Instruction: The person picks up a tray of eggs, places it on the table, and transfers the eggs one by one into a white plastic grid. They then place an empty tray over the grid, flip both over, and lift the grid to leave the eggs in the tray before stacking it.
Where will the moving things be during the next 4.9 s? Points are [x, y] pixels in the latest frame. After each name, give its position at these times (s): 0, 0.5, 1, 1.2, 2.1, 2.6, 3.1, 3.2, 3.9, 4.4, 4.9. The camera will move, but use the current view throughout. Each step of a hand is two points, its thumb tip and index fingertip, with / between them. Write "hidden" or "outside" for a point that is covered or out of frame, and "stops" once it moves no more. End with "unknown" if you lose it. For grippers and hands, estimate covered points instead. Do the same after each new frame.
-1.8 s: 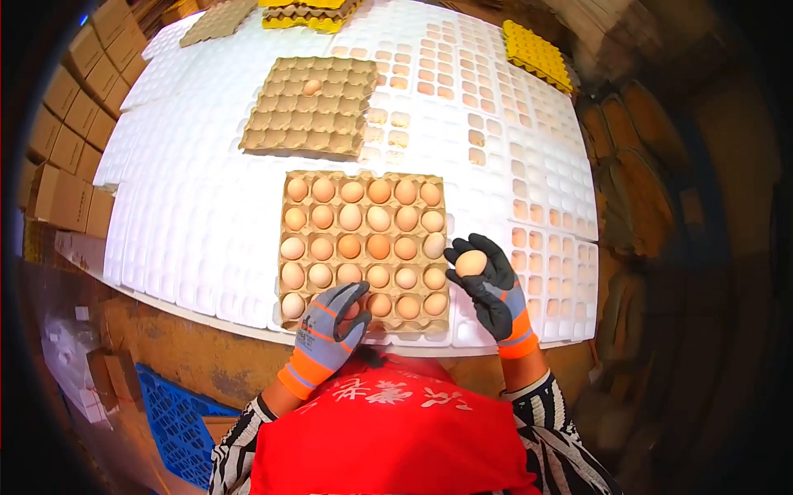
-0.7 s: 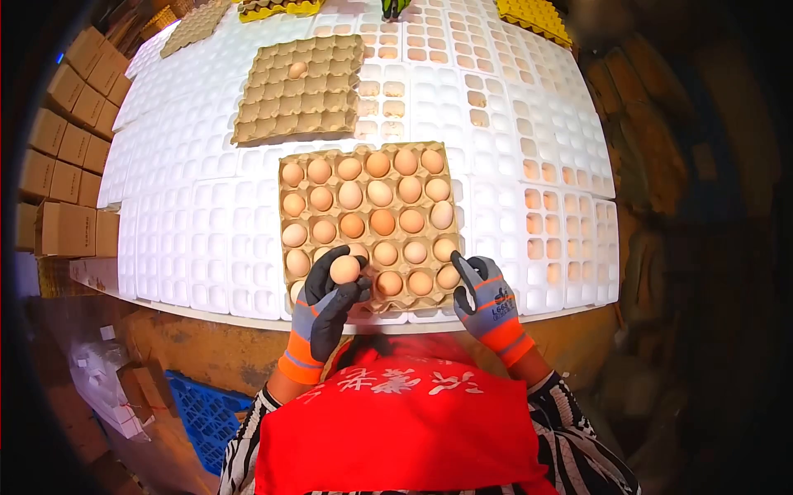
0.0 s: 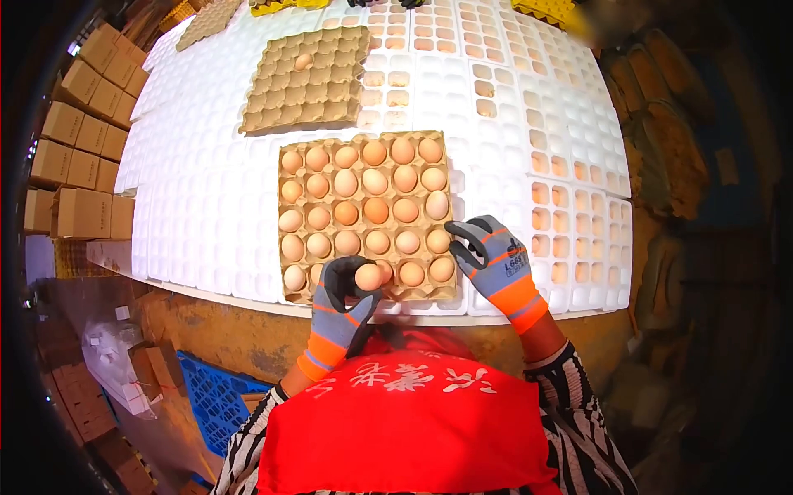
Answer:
brown egg: [369, 276] [375, 271] [362, 265] [358, 266] [432, 237] [439, 237] stops
pale brown egg: [439, 240] [438, 239] [487, 259] hidden hidden [521, 249] [509, 284] [507, 286] [619, 316] hidden hidden
brown egg: [430, 150] [430, 150] [430, 150] [430, 150] [426, 149] [517, 211] [505, 248] [502, 252] [612, 307] [615, 296] hidden
brown egg: [401, 150] [401, 150] [401, 150] [401, 150] [401, 150] [403, 148] [402, 149] [403, 151] [583, 307] hidden hidden
left hand: [377, 292]/[359, 259] [382, 288]/[367, 254] [370, 282]/[353, 248] [366, 282]/[347, 249] [426, 255]/[423, 221] [407, 188]/[413, 165] [399, 154]/[403, 131] [402, 160]/[408, 135] [579, 311]/[582, 292] [573, 298]/[586, 289] [472, 317]/[489, 294]
right hand: [460, 244]/[456, 223] [438, 249]/[440, 231] [466, 250]/[459, 236] [451, 190]/[451, 169] [436, 160]/[433, 137] [520, 215]/[515, 202] [509, 256]/[502, 241] [507, 260]/[501, 245] [606, 312]/[615, 304] [620, 298]/[624, 282] [609, 271]/[615, 254]

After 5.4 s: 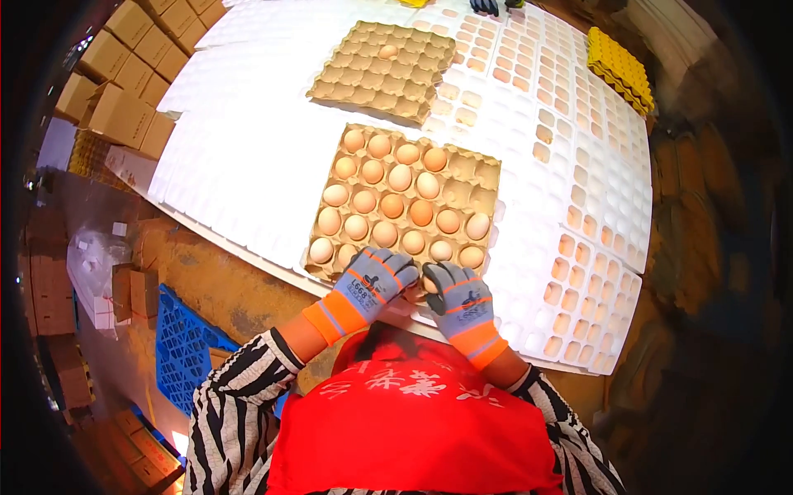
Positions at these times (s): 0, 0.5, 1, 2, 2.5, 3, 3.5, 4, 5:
dark brown egg: [421, 212] [422, 214] [480, 199] [610, 350] hidden hidden hidden hidden hidden
brown egg: [431, 283] [455, 255] [482, 222] hidden hidden hidden hidden hidden hidden
brown egg: [406, 280] [379, 267] [349, 253] [435, 307] [538, 340] [538, 313] hidden hidden hidden
pale egg: [400, 177] [400, 177] [400, 177] [400, 177] [400, 177] [400, 177] [400, 177] [400, 177] [340, 213]
left hand: [404, 291]/[413, 276] [367, 279]/[372, 258] [333, 250]/[356, 234] [444, 305]/[451, 302] [534, 352]/[542, 333] [535, 340]/[543, 315] [372, 301]/[368, 269] [353, 273]/[351, 259] [327, 210]/[340, 180]
right hand: [430, 295]/[433, 269] [431, 226]/[433, 202] [464, 203]/[461, 178] [615, 351]/[619, 346] [576, 337]/[579, 322] [562, 307]/[563, 287] [465, 244]/[466, 217] [413, 195]/[418, 176] [434, 173]/[439, 149]

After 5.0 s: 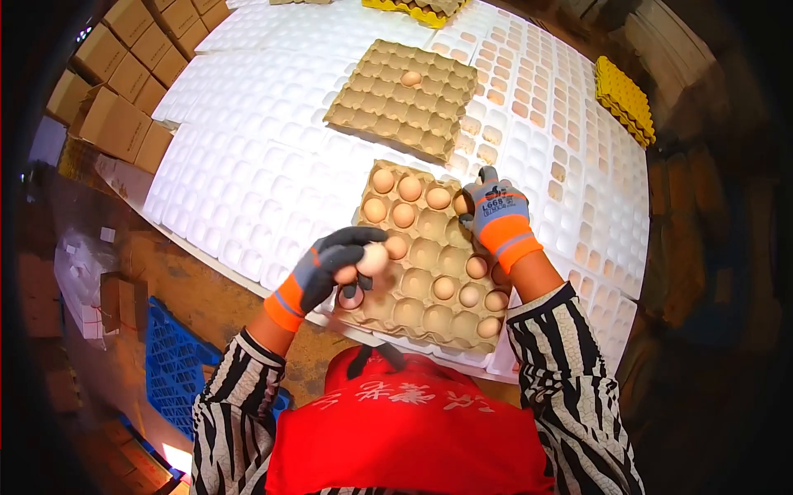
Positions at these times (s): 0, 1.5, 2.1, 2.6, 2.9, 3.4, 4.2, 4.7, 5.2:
brown egg: [437, 198] [437, 198] [437, 198] [454, 189] hidden hidden hidden hidden hidden
brown egg: [410, 188] [410, 188] [410, 188] [410, 188] [407, 189] [410, 157] [415, 166] [418, 172] [504, 259]
brown egg: [383, 181] [383, 181] [383, 181] [383, 181] [383, 181] [383, 181] [383, 179] [395, 169] [484, 254]
brown egg: [403, 215] [403, 215] [403, 215] [364, 194] hidden hidden hidden [325, 215] [362, 236]
left hand: [371, 266]/[381, 231] [556, 281]/[560, 250] [416, 245]/[429, 210] [363, 196]/[361, 182] [388, 216]/[371, 192] [387, 227]/[368, 203] [382, 208]/[373, 193] [347, 223]/[339, 212] [375, 244]/[346, 236]
right hand: [466, 220]/[471, 195] [577, 262]/[576, 246] [488, 227]/[486, 198] [458, 194]/[461, 171] [406, 198]/[407, 159] [402, 159]/[394, 145] [403, 176]/[395, 158] [397, 179]/[403, 165] [496, 269]/[494, 248]

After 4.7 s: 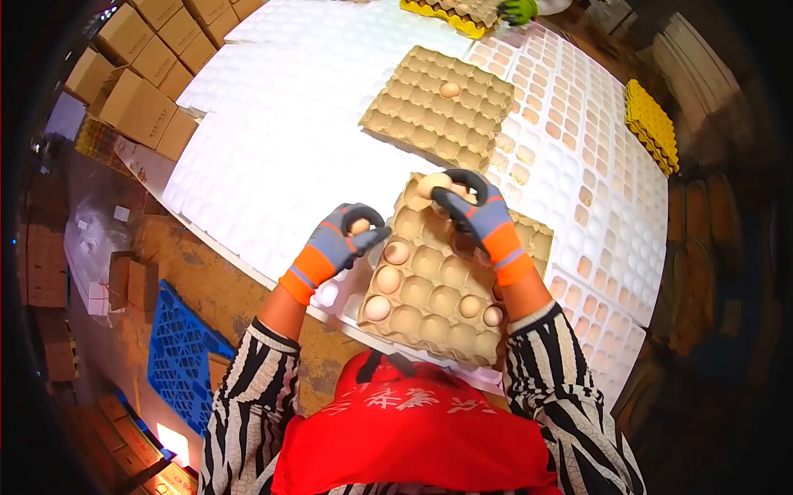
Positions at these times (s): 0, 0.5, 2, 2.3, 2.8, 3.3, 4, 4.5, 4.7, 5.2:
brown egg: [456, 191] [532, 284] hidden hidden hidden hidden hidden hidden hidden hidden
brown egg: [434, 186] [514, 279] hidden hidden hidden hidden hidden hidden hidden hidden
brown egg: [359, 226] [394, 249] hidden hidden hidden hidden hidden hidden hidden hidden
pale egg: hidden [379, 309] [379, 309] [379, 309] [432, 268] [532, 296] hidden hidden hidden hidden
left hand: [382, 237]/[373, 224] [407, 259]/[378, 247] [600, 253]/[609, 230] [392, 300]/[388, 272] [392, 316]/[371, 297] [459, 313]/[468, 295] [502, 327]/[505, 308] [364, 281]/[341, 259] [368, 272]/[349, 247] [443, 310]/[458, 282]
right hand: [437, 197]/[442, 182] [525, 295]/[523, 274] [622, 261]/[629, 248] [491, 299]/[492, 276] [448, 266]/[440, 240] [531, 308]/[531, 278] [641, 273]/[647, 259] [590, 298]/[595, 278] [554, 318]/[560, 294] [502, 304]/[507, 273]

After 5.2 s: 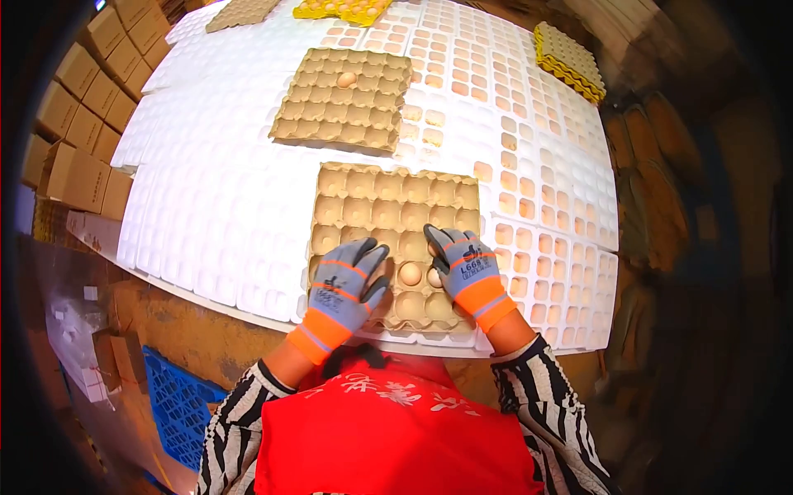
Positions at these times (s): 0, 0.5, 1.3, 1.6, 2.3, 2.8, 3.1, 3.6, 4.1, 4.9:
brown cardboard egg tray: [394, 245] [394, 245] [394, 245] [394, 245] [394, 245] [394, 245] [394, 245] [398, 248] [398, 247] [247, 223]
brown egg: [443, 247] [445, 247] [599, 241] [602, 216] hidden hidden hidden hidden hidden hidden
brown egg: hidden hidden [469, 269] [518, 264] hidden hidden hidden hidden hidden hidden
pale egg: [468, 247] [468, 247] [468, 247] [468, 247] [468, 247] [468, 247] [499, 237] [236, 160] stops
left hand: [379, 282]/[382, 249] [416, 289]/[424, 272] [478, 279]/[481, 261] [528, 261]/[520, 251] [522, 255]/[511, 228] [358, 270]/[339, 240] [317, 270]/[292, 250] [322, 271]/[304, 249] [324, 273]/[310, 250] [205, 283]/[205, 259]
right hand: [442, 263]/[436, 230] [455, 254]/[458, 233] [603, 239]/[607, 233] [605, 216]/[610, 208] [610, 223]/[617, 214] [502, 249]/[503, 221] [491, 251]/[492, 225] [483, 280]/[488, 253] [472, 292]/[478, 272] [362, 255]/[362, 220]

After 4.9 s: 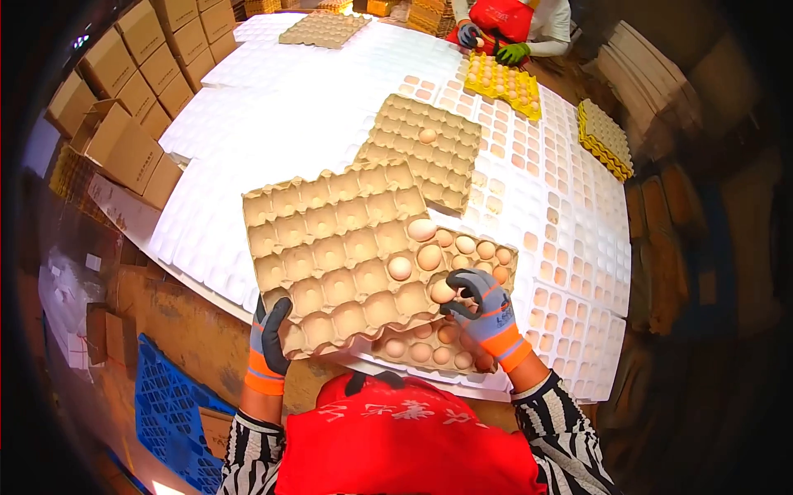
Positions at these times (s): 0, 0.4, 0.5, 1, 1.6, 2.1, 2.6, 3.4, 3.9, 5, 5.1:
brown cardboard egg tray: [344, 257] [347, 258] [345, 250] [292, 112] [294, 126] stops
brown egg: hidden hidden hidden [488, 359] [488, 359] [488, 361] [530, 354] [529, 334] [528, 322] hidden hidden
brown egg: hidden hidden hidden [465, 359] [465, 359] [465, 359] [475, 357] hidden hidden [607, 258] [605, 259]
brown egg: hidden hidden hidden [494, 317] [494, 317] [494, 317] [494, 317] [493, 316] [517, 313] [614, 264] [611, 266]
left hand: [286, 306]/[285, 282] [288, 315]/[289, 291] [281, 310]/[285, 289] [297, 149]/[285, 140] [431, 321]/[439, 298] [460, 374]/[471, 351] [472, 363]/[477, 344] [473, 349]/[475, 335] [472, 313]/[477, 295] [607, 265]/[606, 254] [602, 262]/[602, 250]
right hand: [451, 304]/[459, 275] [456, 298]/[453, 265] [468, 291]/[470, 255] [523, 316]/[526, 299] [522, 357]/[528, 341] [490, 374]/[496, 355] [515, 356]/[519, 336] [502, 328]/[502, 309] [521, 323]/[520, 310] [616, 273]/[620, 263] [618, 269]/[622, 258]

